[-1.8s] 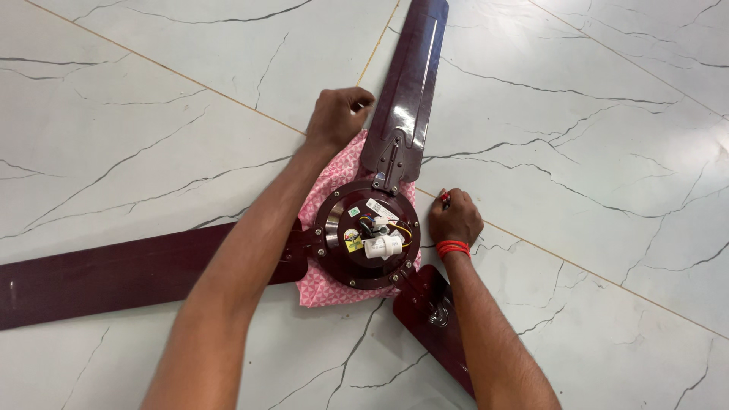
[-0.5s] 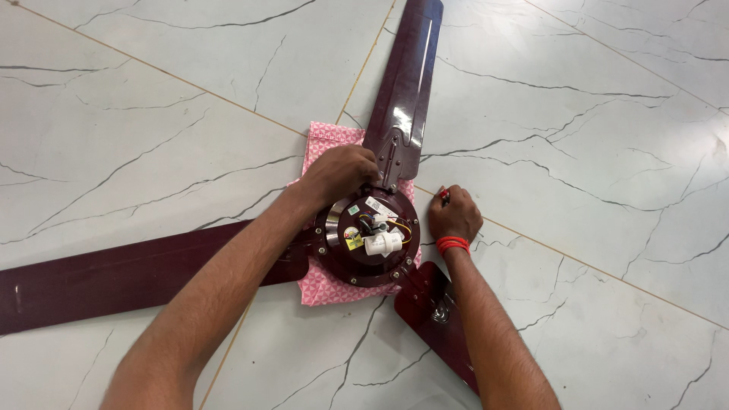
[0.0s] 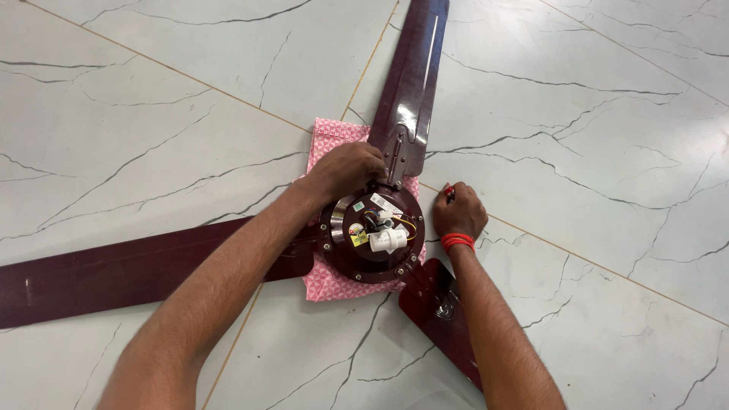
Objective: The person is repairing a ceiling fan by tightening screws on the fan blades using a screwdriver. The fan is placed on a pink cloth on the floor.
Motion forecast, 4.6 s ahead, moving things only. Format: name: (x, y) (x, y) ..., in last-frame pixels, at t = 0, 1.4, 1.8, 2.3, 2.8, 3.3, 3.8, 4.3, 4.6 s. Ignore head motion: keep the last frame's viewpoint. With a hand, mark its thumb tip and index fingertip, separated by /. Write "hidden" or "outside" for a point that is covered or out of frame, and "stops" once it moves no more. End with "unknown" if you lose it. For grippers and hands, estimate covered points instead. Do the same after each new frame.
left hand: (381, 173)/(380, 179) (375, 174)/(382, 178) (383, 176)/(386, 184) (376, 171)/(389, 172) (383, 182)/(378, 178) (376, 176)/(381, 181) (382, 182)/(373, 180) (381, 187)/(373, 178) (383, 189)/(380, 178)

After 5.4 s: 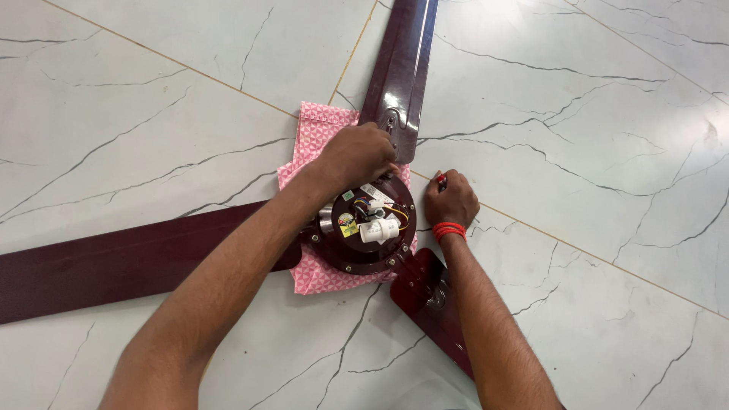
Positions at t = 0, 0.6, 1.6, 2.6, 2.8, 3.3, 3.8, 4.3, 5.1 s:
red-capped screwdriver: (441, 181) (442, 181) (442, 185) (442, 185) (441, 174) (401, 182) (395, 179) (389, 180) (408, 181)
left hand: (391, 172)/(382, 165) (399, 170)/(389, 165) (370, 126)/(359, 121) (366, 138)/(366, 115) (366, 137)/(367, 115) (366, 137)/(362, 115) stops
right hand: (439, 175)/(442, 187) (440, 175)/(443, 187) (440, 178)/(442, 187) (439, 178)/(444, 187) (422, 172)/(430, 176) (390, 183)/(390, 173) (386, 183)/(390, 178) (383, 184)/(380, 177) (394, 182)/(392, 180)

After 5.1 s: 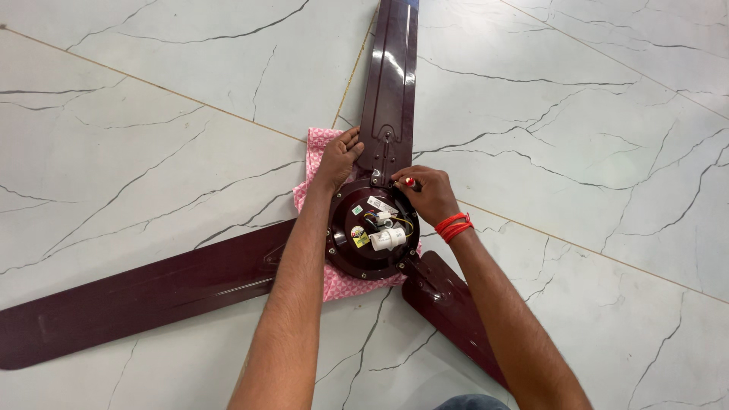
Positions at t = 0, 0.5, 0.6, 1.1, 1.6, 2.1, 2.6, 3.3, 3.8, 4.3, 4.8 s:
red-capped screwdriver: (411, 182) (409, 185) (407, 185) (392, 190) (397, 179) (394, 181) (404, 179) (399, 177) (397, 181) (446, 195) (456, 227)
right hand: (398, 184)/(397, 182) (395, 186)/(393, 183) (394, 187)/(391, 181) (393, 188)/(388, 185) (385, 185)/(396, 185) (386, 184)/(395, 183) (388, 185)/(389, 172) (380, 184)/(388, 174) (380, 185)/(396, 185) (436, 191)/(433, 189) (464, 224)/(453, 221)

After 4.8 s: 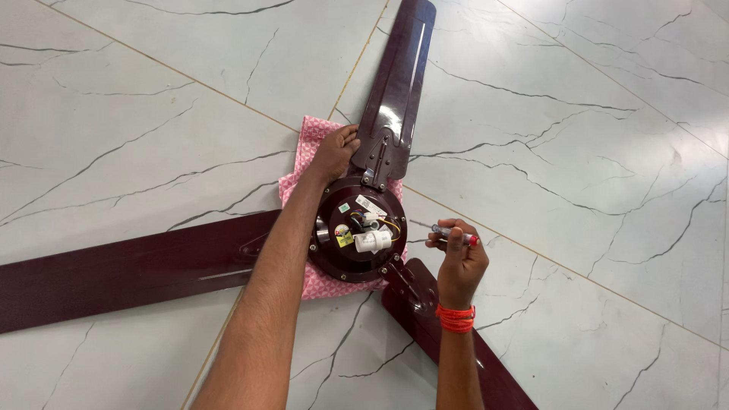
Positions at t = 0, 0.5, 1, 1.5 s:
red-capped screwdriver: (449, 233) (447, 224) (441, 235) (434, 249)
left hand: (360, 142)/(364, 126) (356, 260)/(341, 226) (362, 299)/(348, 260) (360, 298)/(348, 258)
right hand: (457, 231)/(446, 227) (434, 224)/(449, 210) (426, 240)/(444, 216) (425, 254)/(444, 226)

